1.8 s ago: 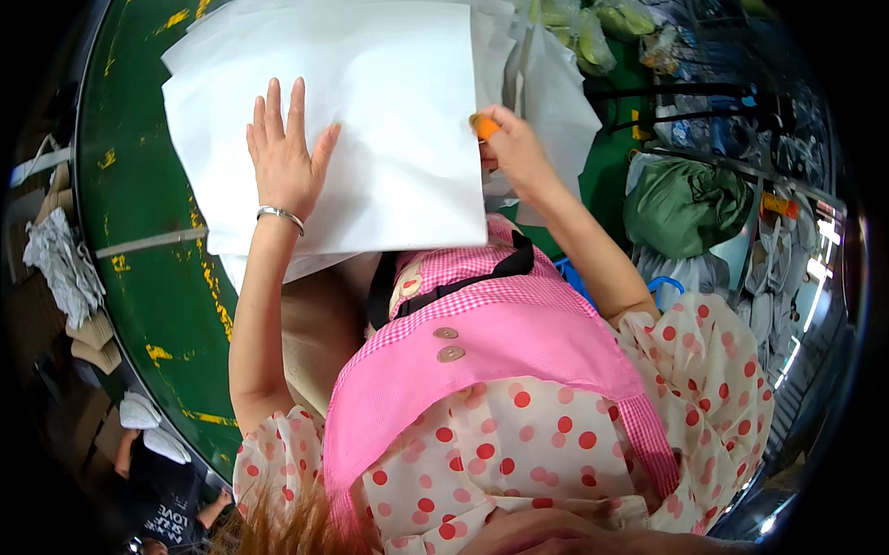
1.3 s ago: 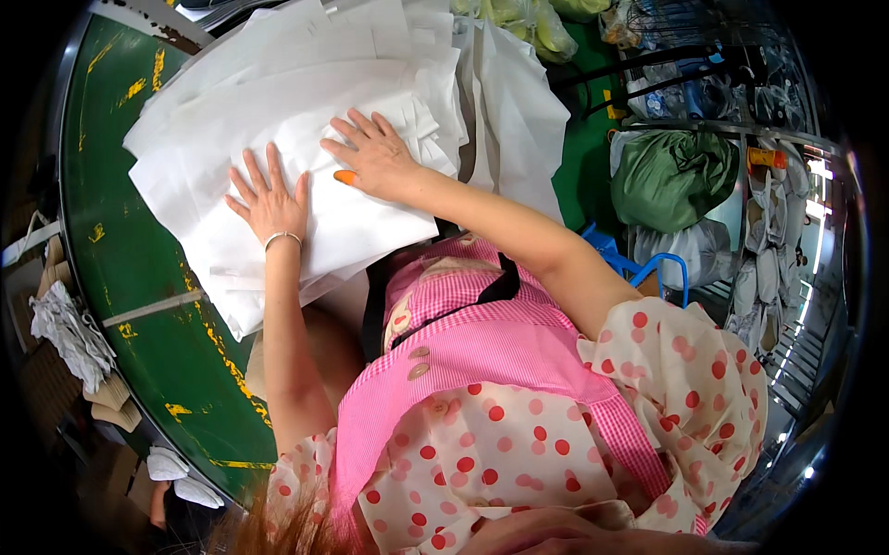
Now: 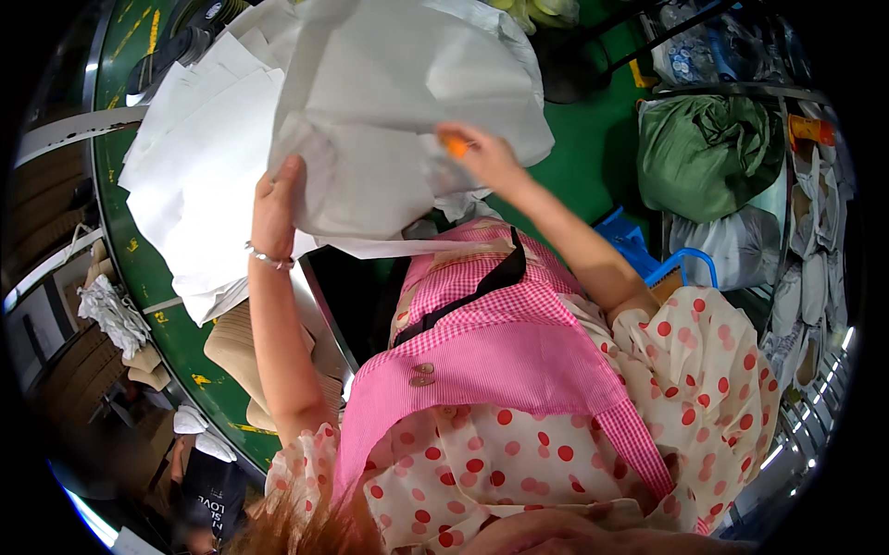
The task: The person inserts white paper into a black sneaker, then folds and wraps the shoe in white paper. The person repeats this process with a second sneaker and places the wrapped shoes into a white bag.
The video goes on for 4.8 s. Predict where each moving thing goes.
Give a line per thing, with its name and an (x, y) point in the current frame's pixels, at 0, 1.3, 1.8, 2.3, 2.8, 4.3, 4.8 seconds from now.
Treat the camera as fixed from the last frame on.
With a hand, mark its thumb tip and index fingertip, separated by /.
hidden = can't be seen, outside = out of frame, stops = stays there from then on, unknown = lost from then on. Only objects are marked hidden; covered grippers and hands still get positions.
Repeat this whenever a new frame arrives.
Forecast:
large white paper sheet: (396, 118) (204, 270) (177, 194) (81, 212) (194, 199) (221, 179) (221, 179)
left hand: (295, 156)/(308, 154) (144, 387)/(174, 381) unknown
right hand: (442, 155)/(437, 134) (408, 117)/(364, 48) unknown

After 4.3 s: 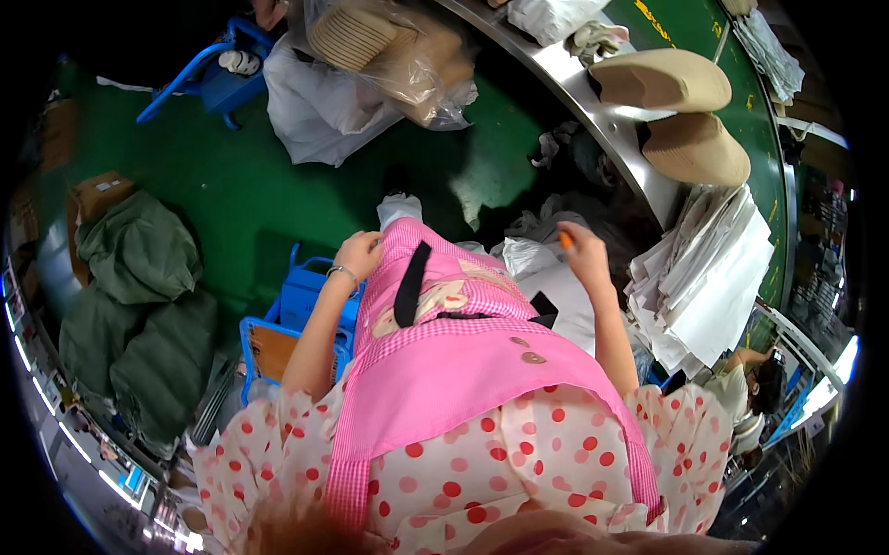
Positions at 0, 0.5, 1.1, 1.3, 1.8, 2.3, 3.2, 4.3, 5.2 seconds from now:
bunch of crumpled paper stuffing: (553, 143) (553, 143) (553, 143) (493, 94) (490, 122) (456, 146) hidden hidden hidden
left hand: (382, 243)/(380, 234) (378, 226)/(377, 222) (457, 216)/(454, 208) (438, 215)/(432, 201) (445, 218)/(440, 203) (439, 210)/(435, 202) (461, 134)/(456, 130) (494, 195)/(484, 190) (248, 289)/(252, 282)
right hand: (566, 238)/(563, 222) (541, 195)/(537, 188) (499, 113)/(497, 98) (502, 92)/(505, 76) (491, 132)/(480, 119) (451, 152)/(452, 138) unknown

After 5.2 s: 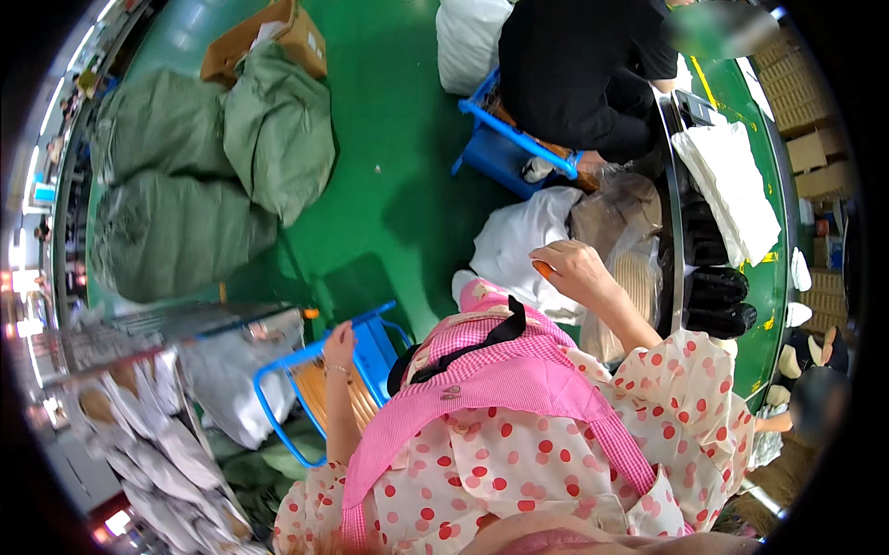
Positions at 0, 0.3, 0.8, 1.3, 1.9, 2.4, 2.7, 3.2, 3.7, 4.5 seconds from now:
large white woven sack: (469, 42) (469, 42) (469, 42) (546, 21) (585, 56) (590, 47) stops
bundle of crumpled grey-white paper wads: hidden hidden (553, 81) (553, 81) (553, 81) (553, 81) (559, 85) (559, 89) (559, 90) (573, 88)
left hand: (349, 326)/(352, 322) (343, 339)/(345, 340) (356, 95)/(359, 91) (530, 15)/(537, 14) (544, 46)/(538, 48) (579, 67)/(576, 63) (571, 59)/(557, 49) (576, 61)/(561, 63) (571, 62)/(561, 62) (577, 60)/(573, 63)
right hand: (542, 265)/(540, 257) (467, 147)/(464, 141) (498, 62)/(496, 58) (536, 57)/(532, 60) (584, 85)/(583, 90) (583, 78)/(595, 90) (583, 81)/(595, 101) (583, 82)/(590, 101) (578, 76)/(582, 91) (581, 73)/(581, 76)

